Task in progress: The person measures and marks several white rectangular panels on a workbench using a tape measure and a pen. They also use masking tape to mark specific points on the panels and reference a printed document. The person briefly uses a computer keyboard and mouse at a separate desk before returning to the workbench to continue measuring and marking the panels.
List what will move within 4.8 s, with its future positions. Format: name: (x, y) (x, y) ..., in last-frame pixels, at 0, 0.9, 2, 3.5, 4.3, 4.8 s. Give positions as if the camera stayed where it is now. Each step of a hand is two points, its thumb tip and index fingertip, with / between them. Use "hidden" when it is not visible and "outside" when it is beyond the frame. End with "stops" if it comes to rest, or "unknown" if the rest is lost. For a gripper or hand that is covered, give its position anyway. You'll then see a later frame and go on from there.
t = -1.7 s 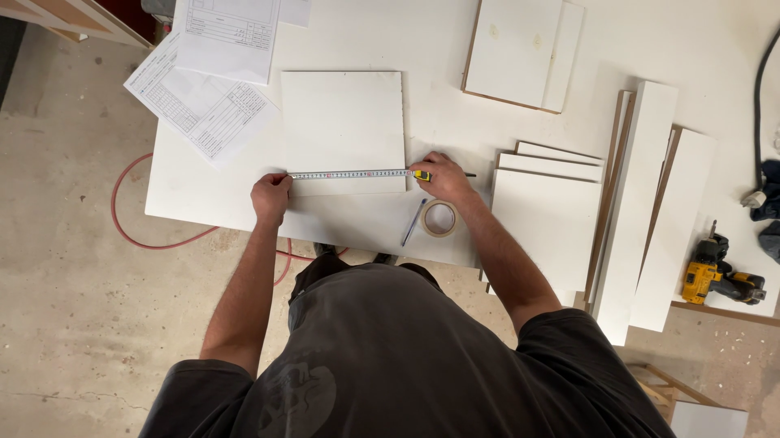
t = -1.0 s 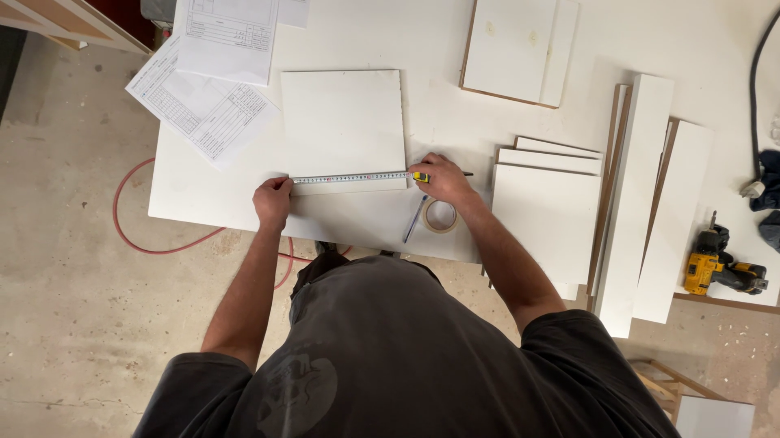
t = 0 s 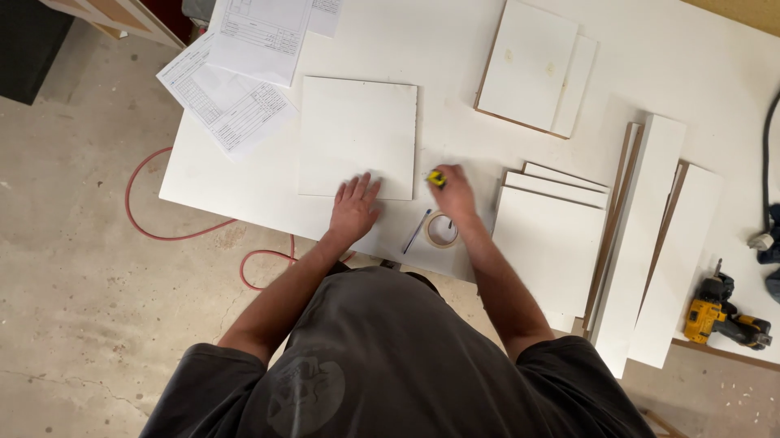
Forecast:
yellow and black tape measure: (436, 179) (457, 178) stops
roll of masking tape: (441, 230) (427, 226) (270, 232) (284, 245) (299, 205) (317, 207)
white square panel: (358, 137) (345, 148) stops
left hand: (377, 211)/(378, 184) (371, 248)/(378, 224) (267, 238)/(270, 226) (276, 228)/(284, 229) (292, 209)/(296, 185) (319, 203)/(322, 204)
right hand: (429, 184)/(436, 169) (420, 246)/(423, 244) (277, 231)/(278, 228) (301, 148)/(298, 118) (297, 202)/(302, 187) (318, 199)/(323, 182)

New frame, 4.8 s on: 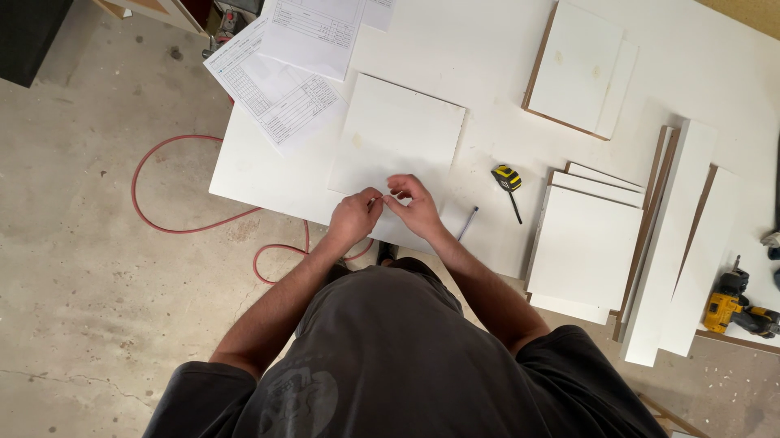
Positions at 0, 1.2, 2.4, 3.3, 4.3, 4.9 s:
roll of masking tape: (374, 204) (359, 232) (408, 205) (376, 231) (301, 185) (297, 184)
blue ballpoint pen: (467, 224) (467, 224) (467, 224) (467, 224) (438, 211) (404, 186)
left hand: (381, 201)/(381, 202) (364, 208)/(369, 211) (413, 204)/(411, 209) (378, 213)/(382, 217) (303, 167)/(295, 144) (293, 157)/(279, 150)
right hand: (383, 198)/(388, 181) (387, 159)/(390, 134) (418, 202)/(418, 200) (428, 152)/(435, 136) (443, 208)/(442, 202) (393, 195)/(394, 179)

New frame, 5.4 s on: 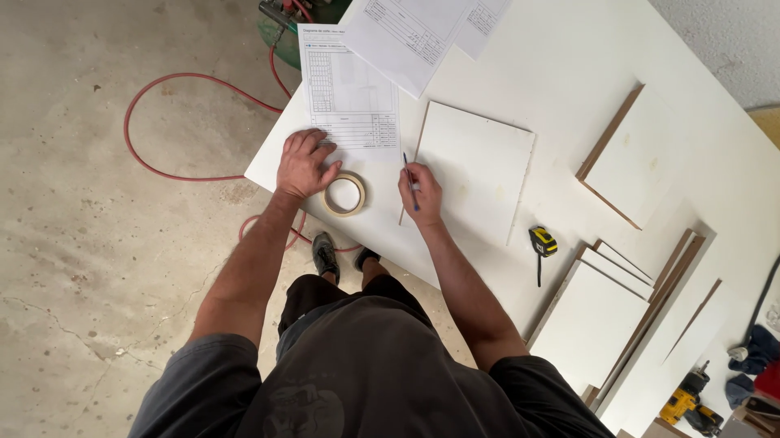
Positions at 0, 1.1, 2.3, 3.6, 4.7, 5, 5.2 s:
blue ballpoint pen: (411, 181) (499, 208) (515, 205) (404, 157) (364, 124) (380, 119) (416, 190)
left hand: (342, 161)/(335, 147) (415, 224)/(416, 216) (419, 220)/(422, 212) (334, 158)/(332, 154) stops
right hand: (404, 171)/(406, 165) (460, 194)/(461, 191) (469, 196)/(469, 195) (377, 147)/(379, 144) (363, 138)/(364, 135) (378, 132)/(377, 129) (394, 186)/(399, 182)

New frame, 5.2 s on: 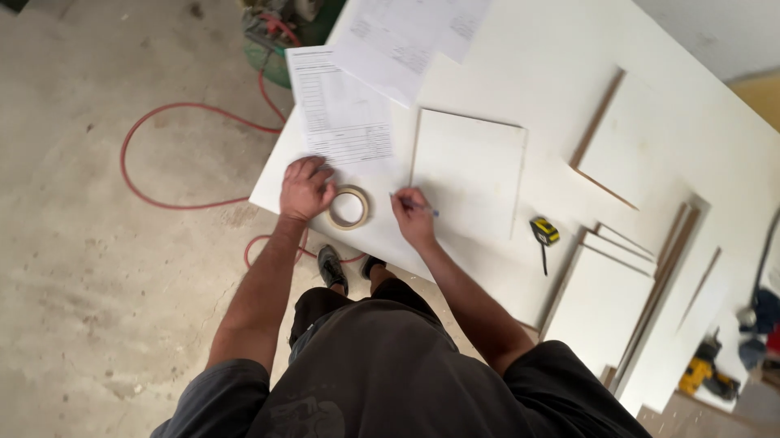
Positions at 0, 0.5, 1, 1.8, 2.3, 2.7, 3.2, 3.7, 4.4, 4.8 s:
blue ballpoint pen: (416, 204) (506, 245) (533, 242) (647, 211) (536, 273) (516, 285) (547, 304) (505, 292) (399, 225) (372, 243)
white square panel: (466, 176) (461, 186) (482, 184) (632, 136) (637, 158) stops
white square panel: (597, 307) (597, 307) (597, 307) (597, 307) (597, 307) (597, 307) (599, 301) (579, 296) (457, 230) (465, 239)
left hand: (334, 180)/(332, 172) (415, 236)/(396, 212) (433, 207)/(419, 194) (575, 146)/(564, 135) (543, 272)/(534, 264) (526, 297)/(517, 296) (553, 315)/(542, 303) (511, 308)/(500, 294) (397, 237)/(396, 224) (389, 254)/(380, 254)
right hand: (392, 198)/(396, 194) (497, 236)/(511, 231) (527, 230)/(539, 230) (642, 205)/(653, 206) (525, 280)/(517, 288) (557, 326)/(553, 321) (626, 327)/(626, 329) (607, 333)/(613, 320) (476, 262)/(493, 257) (542, 230)/(561, 219)

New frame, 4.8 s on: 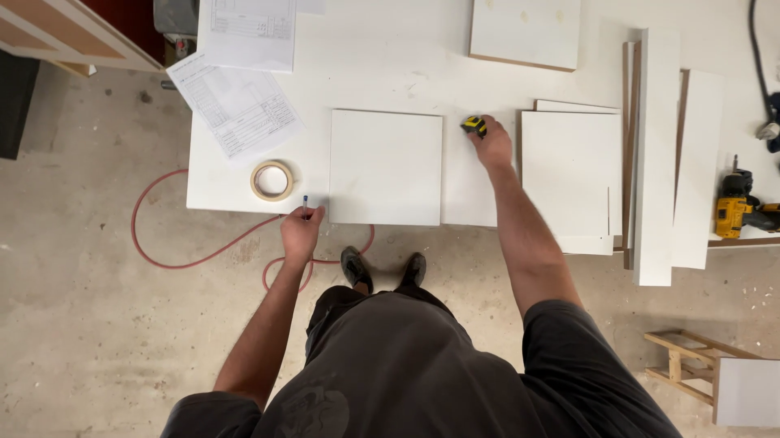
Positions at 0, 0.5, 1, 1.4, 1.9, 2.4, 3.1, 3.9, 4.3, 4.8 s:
yellow and black tape measure: (474, 125) (407, 250) (469, 221) (470, 221) (459, 235) (420, 251) (411, 250) (444, 219) stops
blue ballpoint pen: (305, 207) (380, 229) (312, 203) (315, 207) (319, 210) (316, 209) (319, 210) (304, 185) (292, 161) (315, 188)
left hand: (324, 210)/(319, 215) (398, 248)/(393, 243) (332, 211)/(323, 210) (333, 213)/(328, 212) (338, 212)/(331, 208) (336, 215)/(328, 209) (336, 216)/(329, 210) (306, 191)/(302, 186) (299, 161)/(282, 153) (312, 192)/(311, 187)
right hand: (470, 134)/(484, 116) (404, 264)/(405, 239) (467, 228)/(456, 211) (468, 229)/(458, 213) (450, 243)/(452, 227) (412, 250)/(417, 242) (405, 249)/(410, 241) (435, 220)/(440, 209) stops

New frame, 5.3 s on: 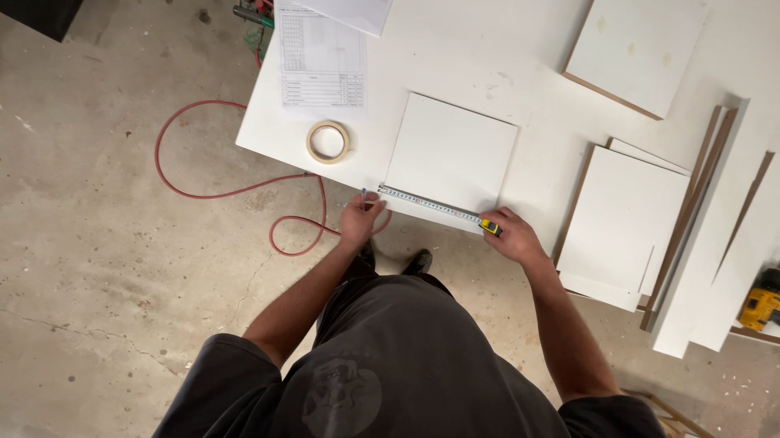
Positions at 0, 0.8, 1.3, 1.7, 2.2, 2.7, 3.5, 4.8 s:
yellow and black tape measure: (490, 226) (505, 230) (505, 231) (504, 231) (504, 230) (479, 238) (442, 244) (493, 228)
right hand: (487, 233)/(480, 217) (501, 237)/(495, 219) (501, 237)/(495, 218) (500, 237)/(494, 219) (503, 237)/(495, 218) (473, 234)/(475, 225) (436, 240)/(440, 234) (491, 235)/(484, 218)

